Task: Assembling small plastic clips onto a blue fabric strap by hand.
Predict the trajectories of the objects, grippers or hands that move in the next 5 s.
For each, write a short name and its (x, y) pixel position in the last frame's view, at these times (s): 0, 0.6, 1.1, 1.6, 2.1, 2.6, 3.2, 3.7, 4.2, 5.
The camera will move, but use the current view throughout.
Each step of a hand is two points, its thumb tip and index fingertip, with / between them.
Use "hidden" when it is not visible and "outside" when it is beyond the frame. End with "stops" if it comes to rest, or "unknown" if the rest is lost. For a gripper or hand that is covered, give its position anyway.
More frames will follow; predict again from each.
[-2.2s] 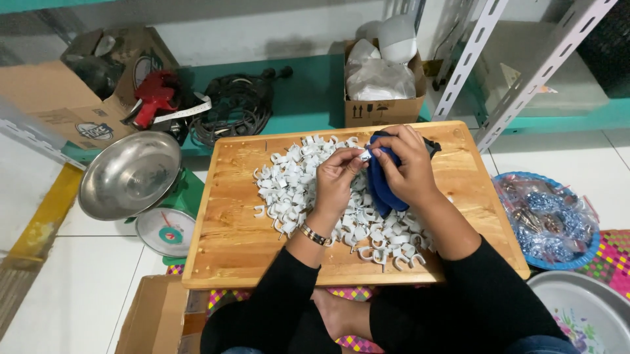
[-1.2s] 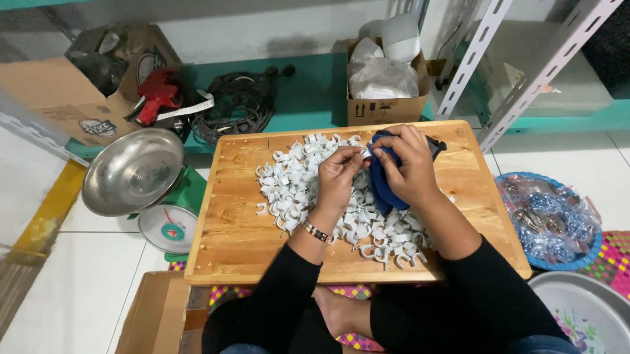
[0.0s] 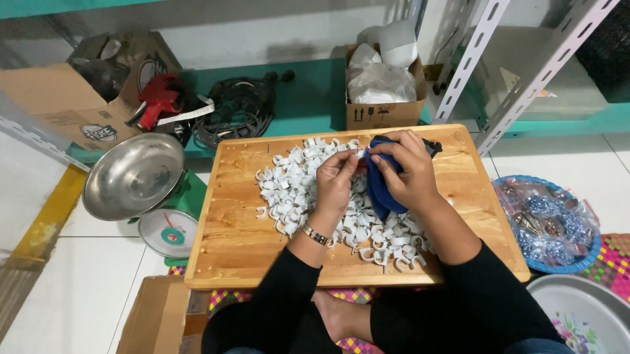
left hand: (355, 156)/(359, 151) (367, 162)/(364, 154) (360, 157)/(364, 155) (360, 157)/(364, 156) (356, 156)/(361, 158) (352, 156)/(359, 156) (359, 158)/(365, 158) (355, 157)/(361, 158) stops
right hand: (374, 153)/(370, 151) (374, 151)/(369, 147) (373, 153)/(371, 149) (370, 153)/(367, 151) (364, 157)/(363, 155) (361, 162)/(359, 160) (370, 153)/(369, 150) (367, 155)/(364, 153) (361, 161)/(360, 158) (364, 159)/(360, 156)

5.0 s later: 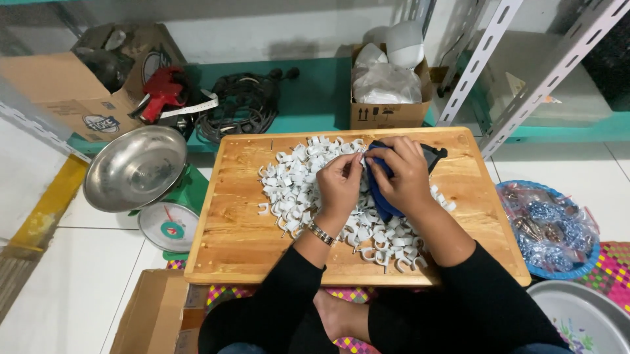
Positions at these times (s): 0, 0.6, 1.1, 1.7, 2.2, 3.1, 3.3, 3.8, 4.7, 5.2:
blue and grey cloth: (384, 181) (385, 180) (389, 176) (388, 178) (391, 180) (394, 180) (394, 180) (394, 180) (398, 169) (400, 174)
small white plastic clip: (362, 157) (364, 158) (353, 149) (359, 154) (370, 156) (374, 155) (376, 153) (364, 153) (358, 149) (356, 154)
left hand: (358, 156)/(364, 155) (362, 156)/(368, 156) (351, 150)/(348, 143) (351, 149)/(347, 149) (359, 152)/(356, 158) (363, 152)/(364, 148) (378, 163)/(370, 148) (362, 156)/(357, 152) (352, 152)/(349, 151) (355, 160)/(348, 155)
right hand: (369, 157)/(366, 154) (371, 154)/(368, 152) (380, 157)/(381, 146) (378, 160)/(379, 145) (372, 159)/(371, 150) (378, 150)/(377, 149) (380, 150)/(377, 146) (383, 159)/(389, 138) (392, 165)/(383, 154) (382, 165)/(360, 156)

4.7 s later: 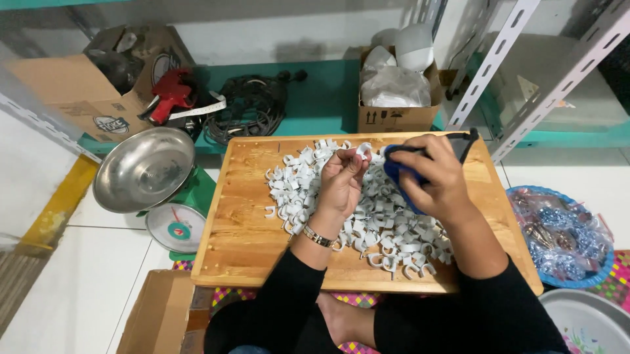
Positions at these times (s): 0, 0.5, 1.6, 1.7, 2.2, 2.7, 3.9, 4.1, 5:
blue and grey cloth: (406, 172) (408, 177) (398, 184) (399, 180) (397, 177) (399, 174) (400, 176) (400, 174) (405, 166)
small white plastic clip: (364, 150) (362, 155) (372, 161) (372, 160) (374, 163) (375, 163) (374, 163) (373, 163) (364, 156)
left hand: (358, 154)/(355, 153) (362, 161)/(354, 156) (375, 166)/(371, 155) (373, 165)/(370, 157) (371, 162)/(371, 159) (372, 160)/(372, 160) (371, 157)/(372, 160) (369, 157)/(371, 156) (365, 155)/(361, 154)
right hand: (400, 167)/(390, 156) (389, 168)/(367, 158) (371, 174)/(375, 163) (373, 170)/(378, 163) (372, 168)/(378, 162) (374, 165)/(382, 163) (373, 165)/(377, 161) stops

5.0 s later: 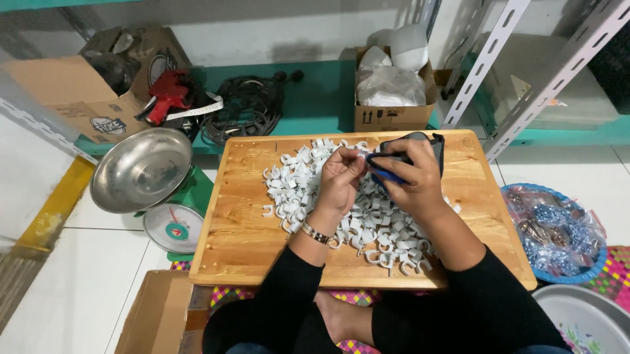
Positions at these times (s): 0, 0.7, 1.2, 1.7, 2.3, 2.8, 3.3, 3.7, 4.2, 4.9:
blue and grey cloth: (402, 164) (399, 163) (401, 163) (400, 163) (397, 165) (405, 171) (400, 178) (401, 178) (400, 179) (409, 174)

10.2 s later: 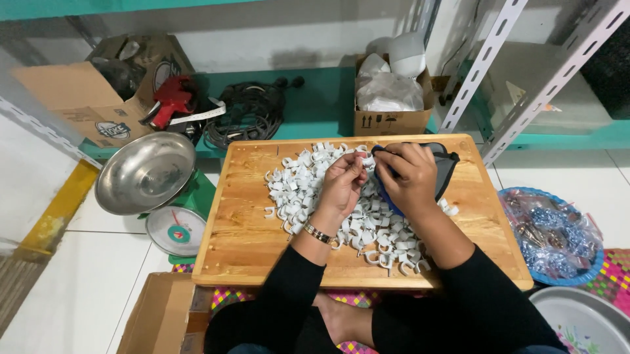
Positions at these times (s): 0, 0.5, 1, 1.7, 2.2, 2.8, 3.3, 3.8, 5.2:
right hand: (377, 155)/(374, 154) (373, 158)/(370, 156) (375, 158)/(373, 158) (374, 159)/(371, 158) (375, 156)/(373, 156) (369, 164)/(366, 164) (367, 165)/(367, 163) (366, 165)/(365, 165) (393, 151)/(392, 149)

